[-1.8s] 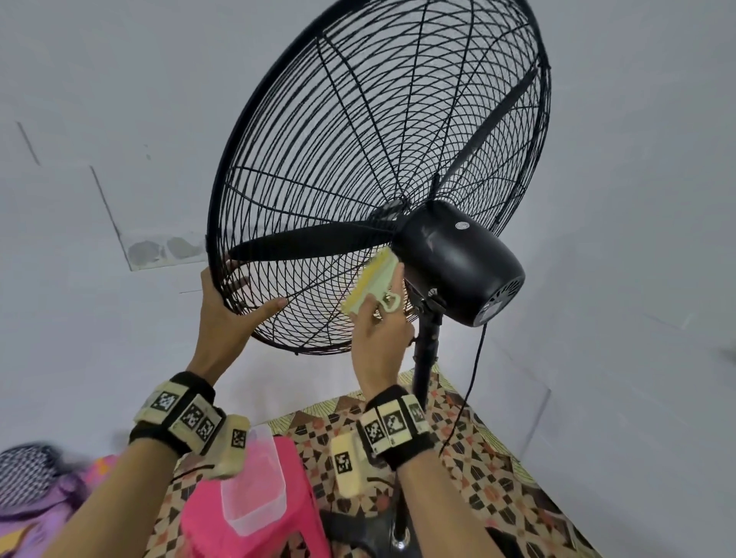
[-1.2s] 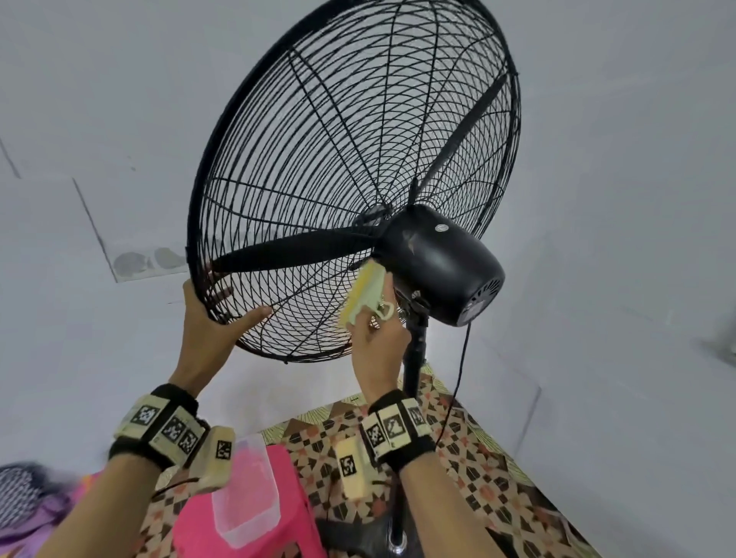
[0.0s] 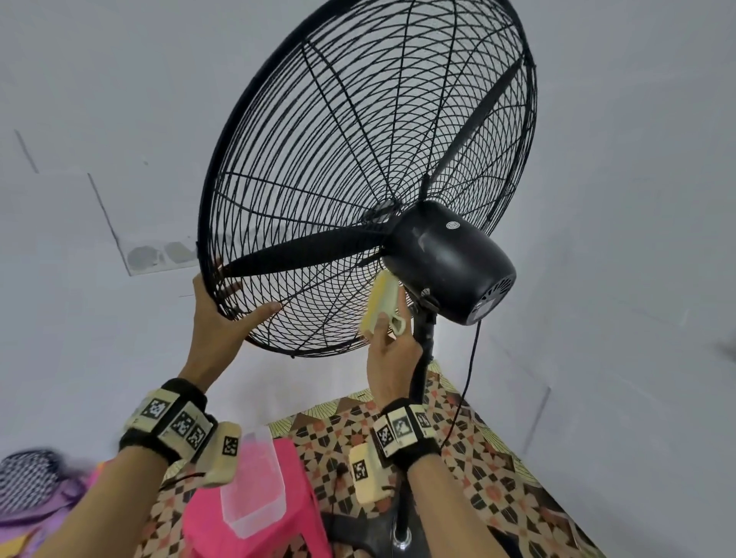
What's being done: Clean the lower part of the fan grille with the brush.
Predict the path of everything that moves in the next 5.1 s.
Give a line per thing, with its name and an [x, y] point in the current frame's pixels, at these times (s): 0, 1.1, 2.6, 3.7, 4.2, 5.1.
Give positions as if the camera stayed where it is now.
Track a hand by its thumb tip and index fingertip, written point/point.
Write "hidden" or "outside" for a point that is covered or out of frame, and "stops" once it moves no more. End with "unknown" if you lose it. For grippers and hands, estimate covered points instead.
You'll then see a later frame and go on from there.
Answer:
pale green brush with yellow bristles: [383, 303] [362, 326] [339, 346] [323, 371] [318, 375] [289, 403]
left hand: [276, 305]/[226, 265] [276, 305]/[227, 266] [276, 306]/[231, 273] [280, 338]/[249, 309] [284, 345]/[244, 315] [271, 335]/[247, 307]
right hand: [385, 314]/[401, 294] [382, 331]/[394, 309] [349, 363]/[372, 338] [335, 391]/[359, 363] [328, 401]/[354, 373] [284, 418]/[283, 421]

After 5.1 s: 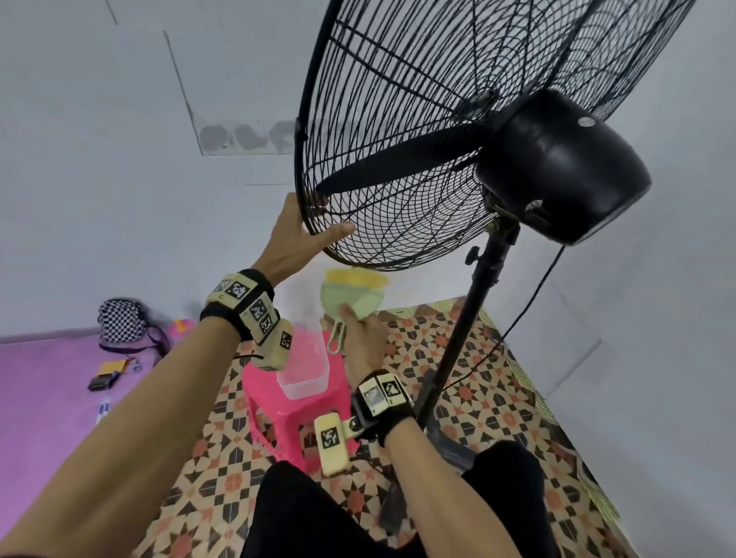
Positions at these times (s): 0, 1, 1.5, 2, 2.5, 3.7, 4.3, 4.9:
pale green brush with yellow bristles: [352, 295] [388, 299] [376, 285] [391, 289] [402, 277] [412, 280] [385, 262] [430, 253]
left hand: [350, 221]/[324, 192] [358, 235]/[326, 194] [362, 238]/[336, 193] [360, 240]/[334, 199] [362, 244]/[338, 207] [362, 242]/[333, 204] [358, 237]/[322, 194] [372, 239]/[327, 215]
right hand: [346, 306]/[344, 310] [380, 306]/[388, 304] [360, 301]/[361, 300] [375, 298]/[372, 297] [383, 296]/[386, 292] [403, 300]/[409, 290] [399, 287]/[393, 281] [428, 267]/[425, 264]

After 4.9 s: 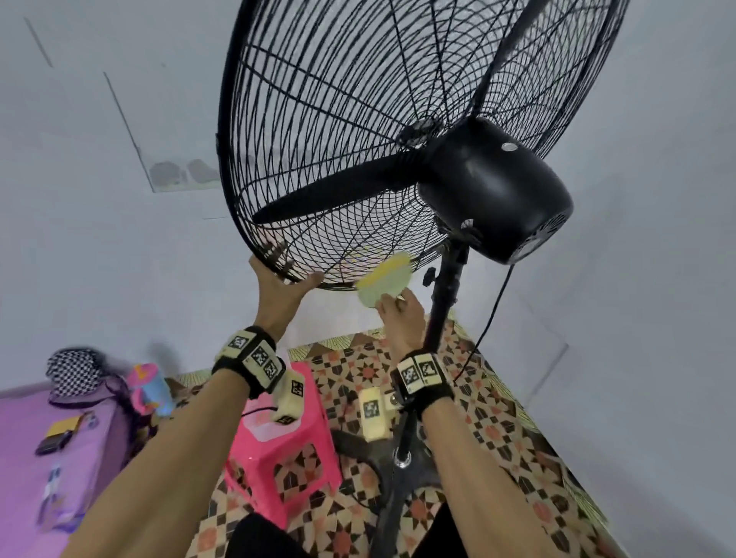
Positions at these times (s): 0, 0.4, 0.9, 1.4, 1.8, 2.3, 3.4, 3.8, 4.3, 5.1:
pale green brush with yellow bristles: [384, 281] [383, 274] [363, 271] [400, 256] [404, 255] [399, 241] [406, 238] [406, 237] [420, 242] [406, 262]
left hand: [323, 272]/[277, 251] [326, 268]/[270, 249] [320, 272]/[266, 250] [326, 263]/[248, 243] [326, 263]/[246, 246] [326, 268]/[254, 244] [323, 271]/[253, 249] [325, 274]/[263, 249] [327, 270]/[252, 249] [326, 272]/[255, 251]
right hand: [384, 295]/[381, 292] [384, 291]/[379, 287] [377, 296]/[374, 279] [407, 279]/[403, 268] [411, 275]/[408, 260] [408, 264]/[404, 249] [416, 258]/[414, 247] [415, 258]/[410, 255] [423, 260]/[420, 257] [418, 276]/[413, 272]

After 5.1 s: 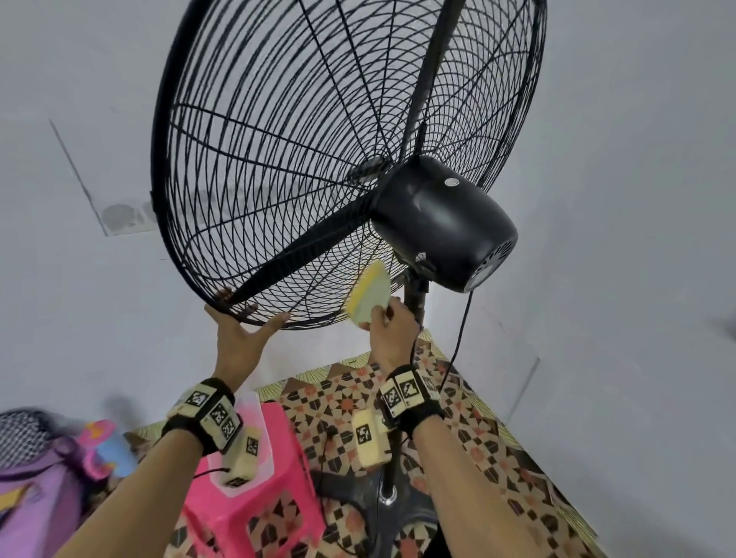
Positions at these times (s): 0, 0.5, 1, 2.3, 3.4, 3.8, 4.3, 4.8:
pale green brush with yellow bristles: [369, 293] [360, 299] [339, 332] [322, 344] [328, 349] [361, 338] [362, 328] [370, 320]
left hand: [286, 310]/[212, 292] [293, 323]/[255, 294] [300, 325]/[279, 309] [298, 326]/[282, 307] [299, 324]/[280, 309] [301, 325]/[284, 307] [301, 328]/[287, 309] [303, 321]/[285, 305]
right hand: [382, 307]/[377, 302] [367, 312]/[365, 307] [346, 342]/[345, 342] [322, 353]/[324, 351] [324, 363]/[329, 357] [353, 342]/[359, 350] [353, 333]/[359, 345] [362, 325]/[365, 335]

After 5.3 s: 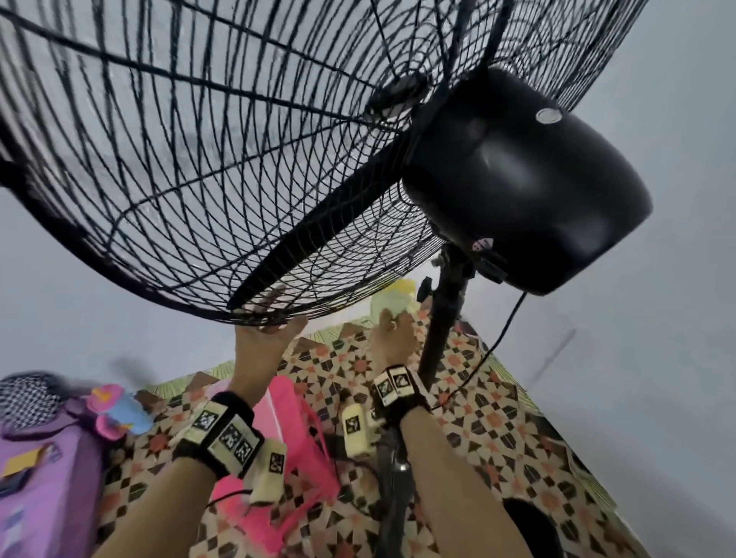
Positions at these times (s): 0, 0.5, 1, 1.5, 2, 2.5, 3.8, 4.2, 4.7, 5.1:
pale green brush with yellow bristles: [392, 301] [373, 306] [361, 315] [363, 318] [390, 300] [417, 269] [404, 262] [407, 261] [385, 277] [393, 268]
left hand: [308, 319]/[287, 295] [306, 318]/[283, 295] [307, 319]/[285, 298] [311, 318]/[277, 299] [309, 319]/[281, 303] [303, 312]/[279, 287] [303, 309]/[281, 283] [304, 306]/[274, 281] stops
right hand: [385, 306]/[391, 311] [358, 327]/[363, 324] [353, 342]/[356, 331] [365, 340]/[368, 320] [387, 326]/[399, 308] [407, 296]/[421, 279] [394, 286]/[408, 269] [400, 285]/[411, 271] [389, 312]/[397, 287] [396, 294]/[405, 271]

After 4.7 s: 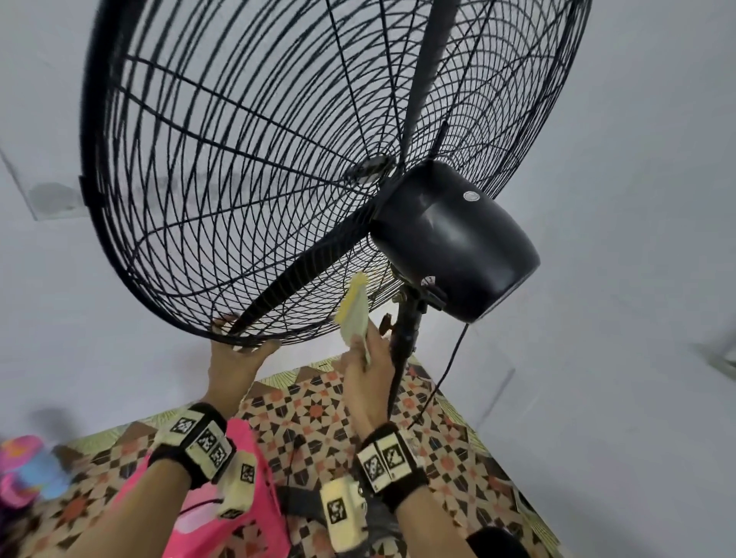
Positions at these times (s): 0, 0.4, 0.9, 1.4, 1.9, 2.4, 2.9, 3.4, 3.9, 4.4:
pale green brush with yellow bristles: [354, 311] [362, 303] [382, 290] [373, 285] [368, 294] [383, 297] [381, 298] [381, 295] [376, 301] [372, 316]
left hand: [280, 342]/[249, 316] [282, 342]/[248, 319] [282, 344]/[248, 326] [279, 342]/[241, 327] [281, 340]/[257, 330] [282, 346]/[256, 332] [279, 343]/[253, 330] [280, 340]/[255, 326] [277, 341]/[263, 326] [277, 331]/[263, 312]
right hand: [357, 341]/[364, 319] [364, 325]/[371, 306] [378, 315]/[382, 301] [365, 311]/[371, 296] [374, 325]/[381, 305] [380, 324]/[385, 308] [371, 330]/[380, 312] [362, 332]/[384, 307] [354, 337]/[375, 315] [352, 344]/[371, 327]

